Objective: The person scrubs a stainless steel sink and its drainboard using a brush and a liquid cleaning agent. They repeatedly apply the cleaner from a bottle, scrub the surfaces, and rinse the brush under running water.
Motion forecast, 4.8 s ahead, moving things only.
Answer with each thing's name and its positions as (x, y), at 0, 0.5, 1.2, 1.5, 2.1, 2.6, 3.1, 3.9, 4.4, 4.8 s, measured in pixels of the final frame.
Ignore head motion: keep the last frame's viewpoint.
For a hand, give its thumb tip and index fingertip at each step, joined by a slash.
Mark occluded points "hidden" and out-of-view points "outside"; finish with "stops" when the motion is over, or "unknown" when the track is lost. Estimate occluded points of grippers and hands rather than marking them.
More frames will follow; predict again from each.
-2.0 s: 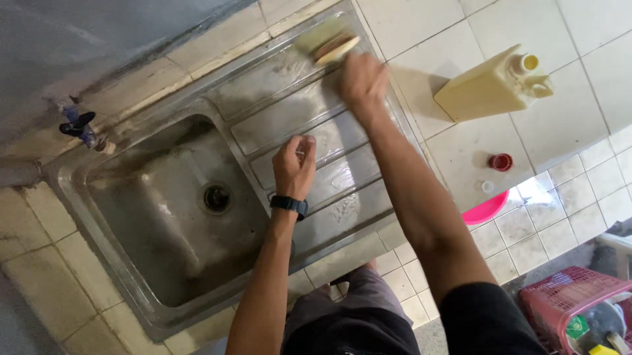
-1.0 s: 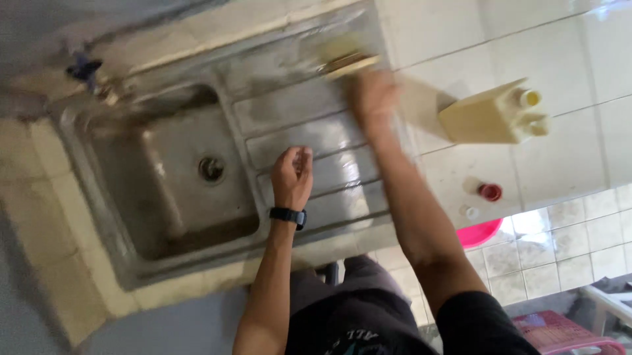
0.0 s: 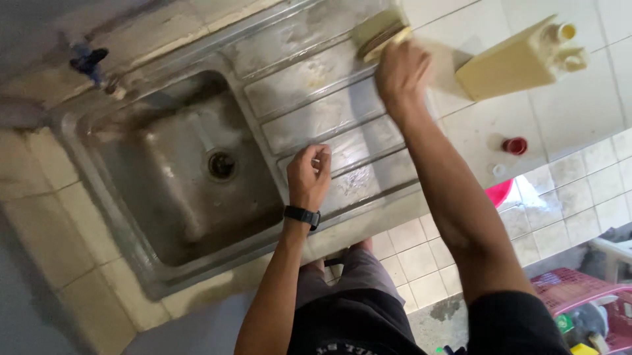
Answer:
wide flat paintbrush: (385, 43) (367, 46) (385, 31) (360, 87) (400, 64) (401, 88) (381, 117) (343, 104) (352, 144) (376, 151)
left hand: (328, 154)/(329, 151) (330, 151)/(331, 148) (322, 160)/(322, 158) (320, 165)/(322, 161) (320, 175)/(319, 169) (327, 184)/(328, 177) (332, 188)/(335, 185) (321, 210)/(321, 202) (307, 213)/(310, 208) (320, 218)/(322, 213)
right hand: (393, 55)/(394, 69) (376, 64)/(389, 65) (397, 45)/(400, 29) (375, 110)/(365, 95) (413, 94)/(407, 85) (410, 121)/(407, 98) (397, 143)/(395, 145) (377, 132)/(365, 113) (368, 170)/(364, 152) (391, 175)/(386, 164)

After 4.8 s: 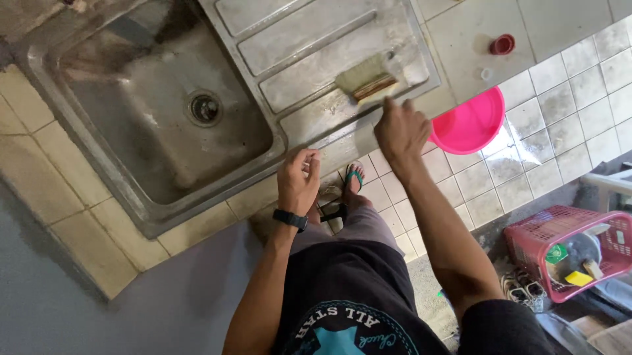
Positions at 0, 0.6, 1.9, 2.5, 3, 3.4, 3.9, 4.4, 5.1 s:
wide flat paintbrush: (375, 89) (379, 69) (379, 82) (399, 69) (389, 98) (356, 101) (327, 95) (303, 54) outside
left hand: (316, 158)/(318, 154) (315, 158)/(319, 154) (362, 156)/(362, 153) (353, 163)/(355, 159) (351, 164)/(349, 162) (345, 166)/(344, 164) (332, 161)/(332, 158) (335, 117)/(334, 113) (315, 103)/(313, 101)
right hand: (391, 114)/(386, 103) (396, 84)/(393, 83) (396, 104)/(394, 98) (414, 87)/(414, 85) (405, 130)/(400, 111) (381, 110)/(379, 111) (353, 109)/(347, 98) (338, 42)/(343, 30) outside

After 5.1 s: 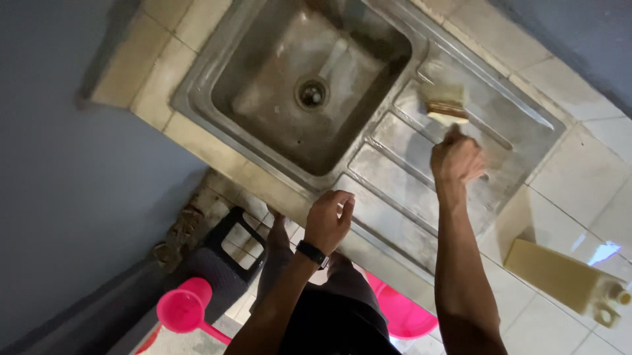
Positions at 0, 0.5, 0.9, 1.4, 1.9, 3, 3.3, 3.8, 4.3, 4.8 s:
wide flat paintbrush: (447, 112) outside outside outside (377, 12) (366, 12) (368, 26) (395, 41) (370, 22) outside
left hand: (353, 202)/(353, 198) (276, 127)/(280, 120) (252, 93)/(257, 91) (261, 78)/(266, 79) (264, 67)/(269, 67) (266, 80)/(270, 81) (267, 82)/(271, 85) (266, 80)/(272, 84) (266, 84)/(275, 89) (237, 81)/(244, 80)
right hand: (451, 141)/(452, 142) (343, 32)/(349, 27) (326, 9)/(331, 20) (370, 11)/(376, 16) (365, 43)/(365, 41) (360, 42)/(370, 52) (357, 58)/(357, 66) (383, 79)/(389, 81) (362, 43)/(362, 59) (285, 3)/(292, 9)

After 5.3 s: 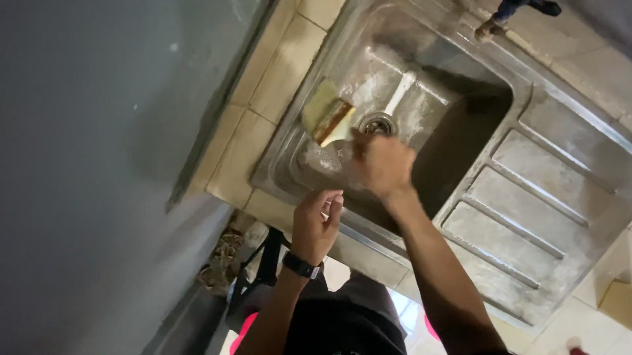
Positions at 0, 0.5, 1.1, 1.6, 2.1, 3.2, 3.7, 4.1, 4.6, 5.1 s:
wide flat paintbrush: (335, 122) (346, 129) (349, 186) (385, 200) (388, 204) (382, 213) (368, 211) (379, 224) (456, 197) (490, 201)
left hand: (339, 200)/(343, 192) (359, 222)/(357, 217) (354, 282)/(354, 276) (357, 292)/(358, 282) (359, 296)/(360, 288) (351, 284)/(352, 276) (360, 286)/(360, 276) (365, 284)/(365, 275) (383, 291)/(387, 282) (400, 294)/(403, 283)
right hand: (368, 156)/(370, 161) (367, 152)/(378, 157) (382, 195)/(392, 197) (416, 209)/(424, 211) (414, 215)/(414, 211) (413, 225)/(421, 219) (393, 232)/(398, 228) (407, 240)/(408, 238) (474, 214)/(478, 215) (497, 227)/(490, 229)

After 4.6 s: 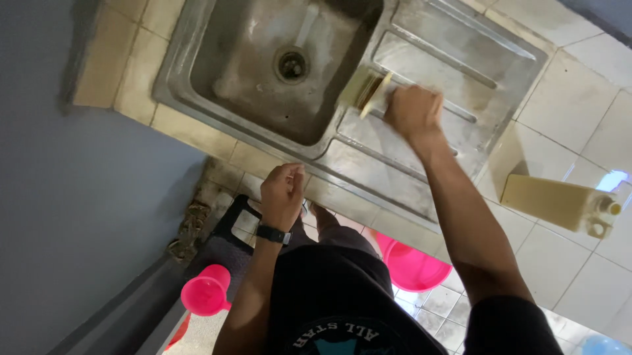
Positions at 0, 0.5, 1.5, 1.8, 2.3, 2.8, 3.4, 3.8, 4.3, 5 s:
wide flat paintbrush: (373, 95) (408, 96) (457, 115) (412, 140) (432, 122) (445, 125) (457, 123) (452, 113) (474, 108) (421, 157)
left hand: (300, 173)/(304, 167) (315, 172)/(320, 166) (357, 159)/(353, 156) (383, 157)/(380, 158) (405, 141)/(405, 146) (394, 146)/(396, 148) (381, 159)/(381, 157) (365, 160)/(362, 161) (371, 167)/(373, 162) (376, 176)/(370, 183)
right hand: (392, 106)/(398, 110) (420, 119)/(417, 125) (452, 140)/(448, 145) (412, 167)/(416, 163) (425, 148)/(435, 135) (441, 142)/(440, 140) (456, 143)/(452, 150) (445, 143)/(439, 142) (464, 135)/(456, 133) (411, 188)/(403, 188)

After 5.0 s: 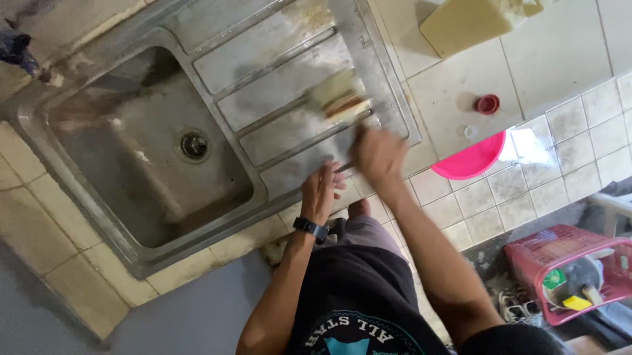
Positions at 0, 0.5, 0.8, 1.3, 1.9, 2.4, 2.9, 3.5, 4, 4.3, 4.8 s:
wide flat paintbrush: (346, 106) (352, 121) (383, 130) (377, 146) (395, 143) (363, 152) (346, 150) (363, 148) (344, 163) (340, 171) (397, 131)
left hand: (330, 162)/(339, 166) (315, 192)/(322, 191) (316, 201)/(321, 200) (314, 207)/(321, 205) (341, 216)/(342, 216) (327, 189)/(340, 193) (328, 156)/(348, 161) (320, 157)/(342, 160) (307, 166)/(328, 169) (299, 192)/(316, 195) (299, 201)/(315, 205)
right hand: (366, 138)/(363, 143) (371, 148)/(370, 149) (391, 157)/(394, 146) (395, 169)/(392, 166) (408, 165)/(407, 167) (382, 170)/(383, 176) (364, 176)/(362, 178) (379, 167)/(381, 168) (362, 186)/(363, 189) (363, 185)/(365, 192) (408, 152)/(413, 153)

